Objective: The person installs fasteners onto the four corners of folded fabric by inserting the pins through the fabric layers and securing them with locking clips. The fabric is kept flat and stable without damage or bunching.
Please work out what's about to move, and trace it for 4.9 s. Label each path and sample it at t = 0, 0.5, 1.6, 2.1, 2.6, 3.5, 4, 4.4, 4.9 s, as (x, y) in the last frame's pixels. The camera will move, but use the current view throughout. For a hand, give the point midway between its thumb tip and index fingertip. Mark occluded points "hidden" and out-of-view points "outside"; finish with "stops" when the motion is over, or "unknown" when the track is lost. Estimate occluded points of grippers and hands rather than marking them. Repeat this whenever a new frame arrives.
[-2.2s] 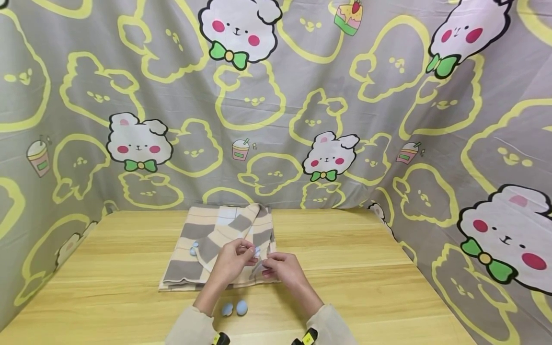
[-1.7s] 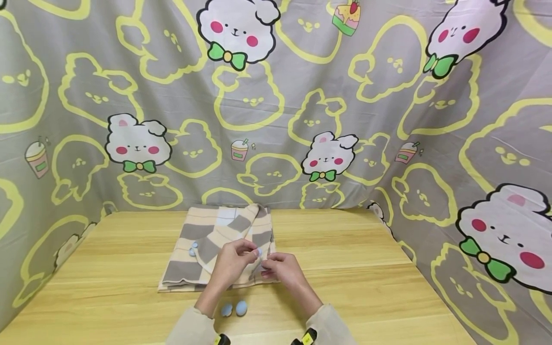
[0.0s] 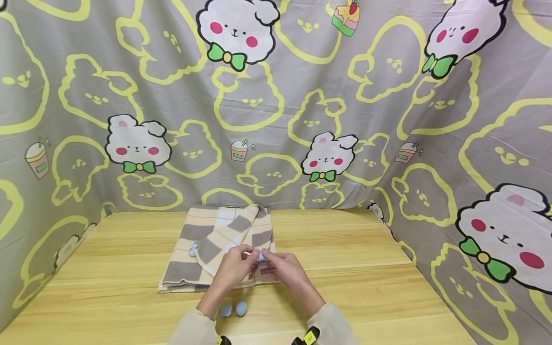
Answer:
blue fastener cap: (261, 257) (262, 260) (249, 246) (204, 238) (204, 243) stops
left hand: (259, 256) (261, 261) (244, 253) (200, 247) (197, 254) (206, 244) (248, 260) (263, 272) (264, 271)
right hand: (261, 256) (261, 258) (266, 258) (268, 260) (273, 260) (274, 276) (275, 279) (273, 274) (270, 260)

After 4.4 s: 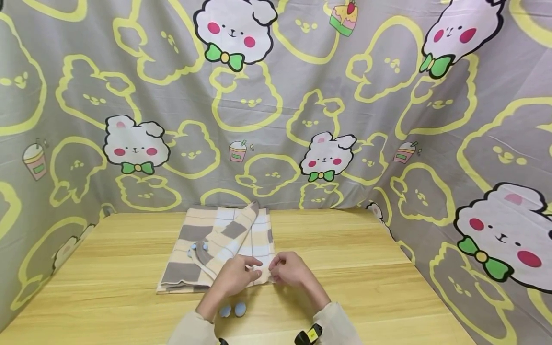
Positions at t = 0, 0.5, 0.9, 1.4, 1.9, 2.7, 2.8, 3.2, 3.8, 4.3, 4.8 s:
left hand: (262, 272) (263, 271) (260, 269) (256, 262) (254, 261) (254, 260) (254, 260) (255, 262) (255, 262) (255, 261) (260, 259)
right hand: (272, 275) (269, 260) (268, 259) (287, 261) (291, 276) (274, 266) (269, 267) (266, 268) stops

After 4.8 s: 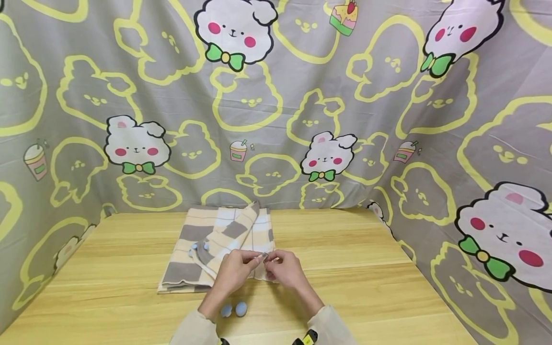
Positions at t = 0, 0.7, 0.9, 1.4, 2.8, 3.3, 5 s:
left hand: (261, 258) (261, 264) (261, 265) (261, 263) (263, 266) (263, 266) (244, 305)

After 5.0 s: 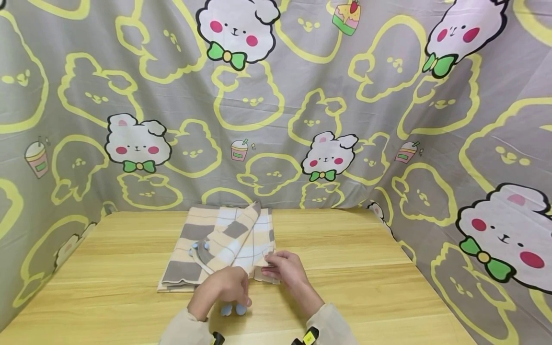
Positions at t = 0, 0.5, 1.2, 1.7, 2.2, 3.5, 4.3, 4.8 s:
blue fastener cap: (241, 310) (246, 288) (254, 260) (253, 248) (256, 250) (259, 252) (261, 254) (261, 256)
left hand: (245, 305) (241, 315) (255, 267) (254, 250) (256, 251) (260, 252) stops

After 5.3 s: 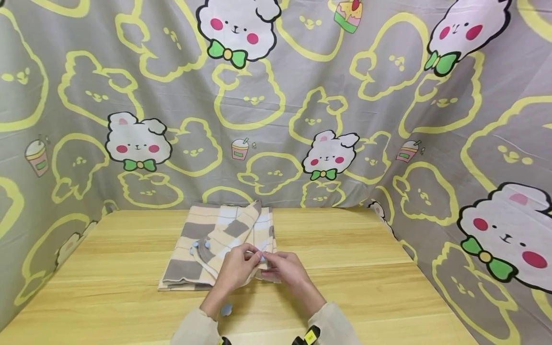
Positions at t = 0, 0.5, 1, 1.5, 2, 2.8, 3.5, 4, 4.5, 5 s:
blue fastener cap: (262, 255) (262, 255) (262, 257) (263, 257) (252, 246) (209, 236) (214, 237) (218, 242) stops
left hand: (261, 256) (261, 269) (258, 270) (259, 267) (246, 254) (202, 249) (203, 237) (245, 258) (257, 277) (256, 281)
right hand: (262, 258) (263, 257) (263, 258) (265, 257) (270, 253) (269, 255) (271, 259) (273, 261) (274, 264) (271, 269)

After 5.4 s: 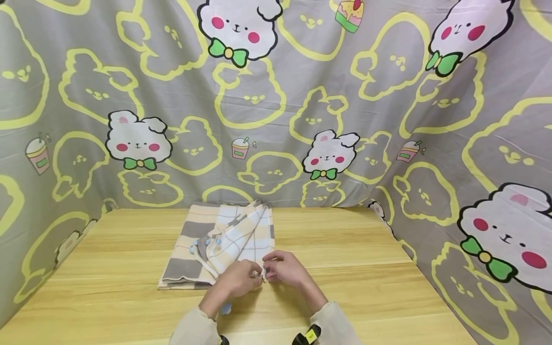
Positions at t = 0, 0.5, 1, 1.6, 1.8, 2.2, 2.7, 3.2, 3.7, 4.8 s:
left hand: (262, 280) (258, 270) (259, 266) (262, 264) (261, 264) (259, 260) (257, 257) (255, 256) (256, 255) (254, 251)
right hand: (264, 265) (265, 260) (264, 259) (266, 258) (266, 257) (274, 253) (290, 269) (280, 270) (264, 260) (261, 258)

